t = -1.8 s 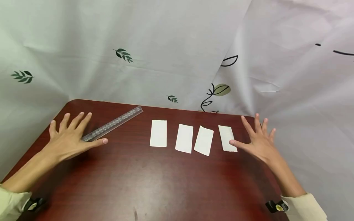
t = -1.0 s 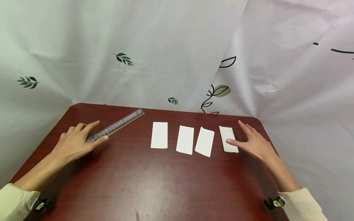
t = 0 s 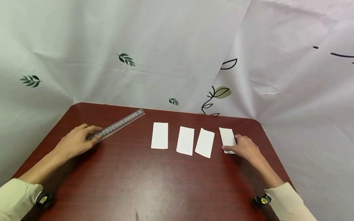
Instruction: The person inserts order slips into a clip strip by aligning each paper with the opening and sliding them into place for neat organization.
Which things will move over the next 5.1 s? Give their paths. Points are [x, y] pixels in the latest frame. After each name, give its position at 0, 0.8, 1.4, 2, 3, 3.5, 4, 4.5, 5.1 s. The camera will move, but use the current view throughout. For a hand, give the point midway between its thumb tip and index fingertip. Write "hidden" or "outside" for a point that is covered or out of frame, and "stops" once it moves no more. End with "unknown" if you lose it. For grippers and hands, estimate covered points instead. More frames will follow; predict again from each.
white paper slip: [228, 141] [229, 140] [229, 137] [230, 132] [208, 122] [191, 121] [175, 120] [164, 118] [154, 117]
right hand: [229, 144] [231, 145] [232, 144] [232, 138] [210, 126] [193, 124] [177, 123] [165, 121] [155, 119]

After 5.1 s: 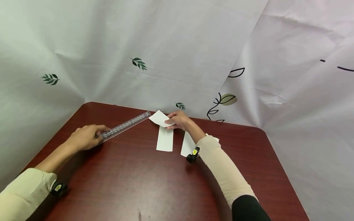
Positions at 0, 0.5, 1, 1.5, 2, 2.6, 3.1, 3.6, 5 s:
white paper slip: [161, 119] [155, 119] [152, 119] [149, 122] [142, 127] [133, 133] [126, 138] [120, 142] [103, 153]
right hand: [162, 121] [156, 119] [153, 120] [148, 122] [142, 125] [134, 132] [128, 136] [122, 140] [105, 151]

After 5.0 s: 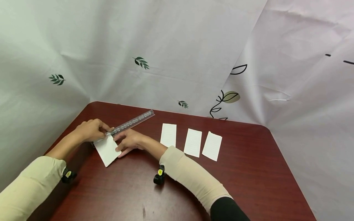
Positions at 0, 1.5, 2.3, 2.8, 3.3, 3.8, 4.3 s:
white paper slip: [212, 146] [212, 146] [212, 146] [212, 146] [213, 144] [218, 141] [220, 136]
right hand: [109, 149] [145, 142] [179, 142] [202, 147] [212, 149] [217, 144] [224, 136]

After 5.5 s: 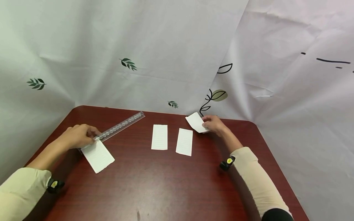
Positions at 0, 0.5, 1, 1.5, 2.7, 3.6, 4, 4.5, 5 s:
white paper slip: [197, 123] [186, 121] [175, 122] [163, 121] [147, 121] [144, 119] [141, 119] [139, 123] [134, 128]
right hand: [200, 123] [189, 121] [177, 121] [165, 120] [147, 120] [146, 118] [143, 118] [138, 119] [132, 123]

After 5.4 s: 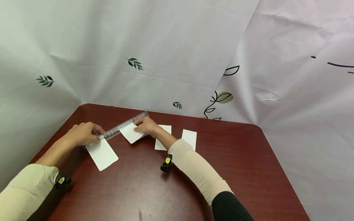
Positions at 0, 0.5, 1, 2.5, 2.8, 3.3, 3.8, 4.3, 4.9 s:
white paper slip: [131, 133] [124, 138] [119, 141] stops
white paper slip: [189, 139] [189, 139] [189, 139] [189, 139] [189, 139] [189, 139] [193, 146] [191, 144] [190, 143]
right hand: [129, 127] [121, 132] [116, 135] [149, 144] [161, 143] [181, 148] [186, 141] stops

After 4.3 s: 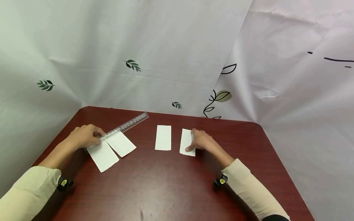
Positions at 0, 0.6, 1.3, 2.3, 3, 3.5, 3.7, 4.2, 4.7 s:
white paper slip: [188, 142] [188, 142] [188, 141] [191, 136] [191, 130] [189, 127] [187, 126] [181, 122] [171, 122]
right hand: [186, 142] [187, 141] [187, 140] [190, 131] [191, 127] [190, 123] [188, 122] [181, 119] [172, 119]

